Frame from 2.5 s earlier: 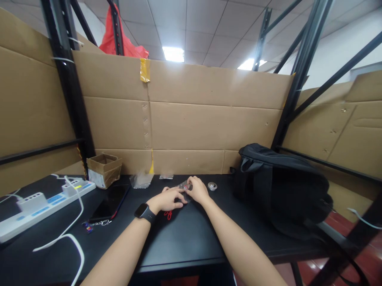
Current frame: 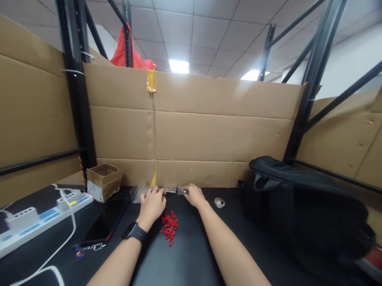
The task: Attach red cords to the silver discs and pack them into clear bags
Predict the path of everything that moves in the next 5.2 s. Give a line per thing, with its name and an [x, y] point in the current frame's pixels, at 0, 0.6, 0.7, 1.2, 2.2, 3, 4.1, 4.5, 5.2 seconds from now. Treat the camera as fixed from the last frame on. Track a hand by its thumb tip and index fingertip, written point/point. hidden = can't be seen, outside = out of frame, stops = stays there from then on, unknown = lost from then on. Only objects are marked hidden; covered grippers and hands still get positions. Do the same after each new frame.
silver disc: hidden [216, 199] [216, 200] [217, 200] [212, 196] [194, 211] [190, 202] stops
short red cord: hidden hidden hidden hidden hidden [175, 224] [186, 202] [187, 200] [185, 203]
left hand: [162, 196]/[164, 195] [156, 196]/[154, 188] [156, 199]/[155, 191] [145, 194]/[150, 187] [174, 204]/[179, 202] [180, 225]/[182, 225] [190, 203]/[189, 201] [189, 204]/[189, 203] [191, 205]/[192, 206]
right hand: [184, 194]/[181, 190] [215, 202]/[212, 195] [216, 204]/[212, 198] [217, 204]/[214, 199] [212, 201]/[209, 195] [198, 218]/[192, 209] [190, 211]/[190, 196] [190, 212]/[190, 197] [187, 213]/[189, 202]

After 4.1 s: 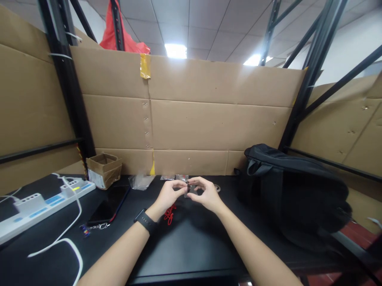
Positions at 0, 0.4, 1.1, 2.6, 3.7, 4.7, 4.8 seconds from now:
left hand: [189, 189]/[189, 187] [188, 189]/[188, 188] [190, 190]/[191, 191] [190, 191]/[189, 188] [190, 192]/[189, 192] [188, 189]/[183, 181] [187, 188]/[182, 179]

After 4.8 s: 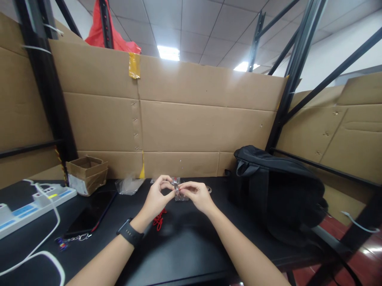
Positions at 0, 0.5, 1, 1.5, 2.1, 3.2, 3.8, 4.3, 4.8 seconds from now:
silver disc: [177, 189] [176, 191] [176, 196] [181, 216] [181, 220] stops
silver disc: hidden hidden hidden [208, 191] [207, 191] [206, 188] [174, 185] [174, 189] [176, 190]
short red cord: [180, 189] [180, 192] [180, 197] [183, 212] [182, 216] stops
short red cord: hidden hidden hidden hidden [166, 192] [166, 184] [173, 184] [173, 188] [178, 189]
left hand: [178, 191]/[172, 182] [178, 193]/[175, 181] [180, 200]/[181, 196] [170, 215]/[169, 209] [169, 195]/[169, 198] [169, 184]/[170, 183] [175, 188]/[175, 188] [176, 188]/[177, 190] [179, 189]/[178, 195]
right hand: [182, 192]/[180, 190] [182, 193]/[179, 194] [184, 193]/[182, 193] [185, 211]/[184, 210] [205, 195]/[203, 187] [201, 182]/[204, 176] [175, 196]/[178, 185] [175, 196]/[177, 188] [179, 191]/[179, 192]

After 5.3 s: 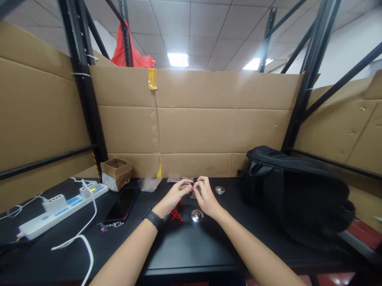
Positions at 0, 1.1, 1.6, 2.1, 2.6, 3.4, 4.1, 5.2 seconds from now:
silver disc: [198, 215] [198, 215] [198, 215] [199, 214] [199, 200] [191, 183] [188, 178] [191, 184]
silver disc: [191, 188] [194, 188] [207, 192] [213, 206] [213, 205] [192, 183] [199, 176] [200, 194]
short red cord: [198, 212] [198, 212] [198, 212] hidden hidden [188, 184] [186, 179] [189, 184]
short red cord: [193, 188] [195, 188] [210, 190] [215, 201] [215, 201] [199, 183] [202, 176] [204, 192]
left hand: [192, 186]/[194, 183] [194, 193]/[193, 186] [197, 204]/[199, 197] [200, 211]/[199, 218] [198, 197]/[198, 201] [190, 180]/[191, 181] [190, 178]/[191, 179] [188, 184]/[190, 186]
right hand: [196, 189]/[194, 189] [195, 192]/[195, 187] [211, 193]/[206, 194] [216, 206]/[211, 205] [218, 204]/[214, 205] [198, 181]/[197, 183] [201, 176]/[200, 178] [203, 189]/[202, 193]

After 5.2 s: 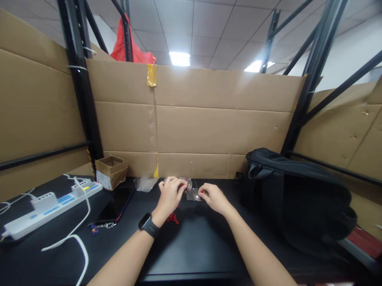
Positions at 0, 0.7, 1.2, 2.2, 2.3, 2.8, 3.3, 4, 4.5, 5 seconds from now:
silver disc: [189, 184] [193, 185] [192, 187] [194, 185] [195, 185] [204, 184] [208, 199] [203, 200] [197, 199] [197, 198]
silver disc: [198, 195] [194, 185] [193, 187] [195, 185] [196, 185] [204, 184] [208, 199] [204, 199] [197, 199] [197, 197]
short red cord: [201, 193] [197, 185] [197, 187] [200, 186] [200, 186] [207, 183] [209, 197] [204, 197] [201, 196] hidden
left hand: [185, 185]/[187, 187] [191, 185]/[192, 183] [191, 185]/[192, 184] [191, 185]/[193, 183] [192, 186]/[194, 183] [202, 206]/[205, 198] [201, 211]/[206, 205] [197, 214]/[205, 208] [196, 215]/[205, 209] [189, 207]/[194, 203]
right hand: [201, 190]/[199, 194] [198, 184]/[197, 184] [195, 190]/[196, 186] [193, 194]/[194, 179] [195, 192]/[197, 178] [204, 191]/[204, 182] [208, 207]/[208, 199] [206, 206]/[202, 199] [202, 204]/[201, 199] [202, 206]/[198, 195]

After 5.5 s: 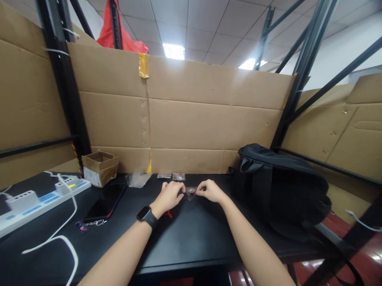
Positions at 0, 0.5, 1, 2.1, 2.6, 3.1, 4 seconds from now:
small clear plastic bag: [190, 192] [191, 193] [191, 190] [190, 188] [190, 175] stops
silver disc: [191, 191] [193, 191] [191, 190] [190, 187] [190, 175] stops
silver disc: [192, 191] [194, 191] [191, 190] [191, 187] [190, 175] stops
left hand: [185, 196]/[186, 193] [189, 199]/[190, 194] [183, 192]/[185, 186] [184, 191]/[185, 181] [161, 186]/[163, 182] [168, 188]/[173, 190] [176, 188]/[177, 188]
right hand: [197, 194]/[196, 194] [197, 192]/[196, 191] [196, 193]/[195, 184] [192, 193]/[190, 185] [195, 176]/[195, 169] [209, 187]/[207, 177] [210, 188]/[208, 180]

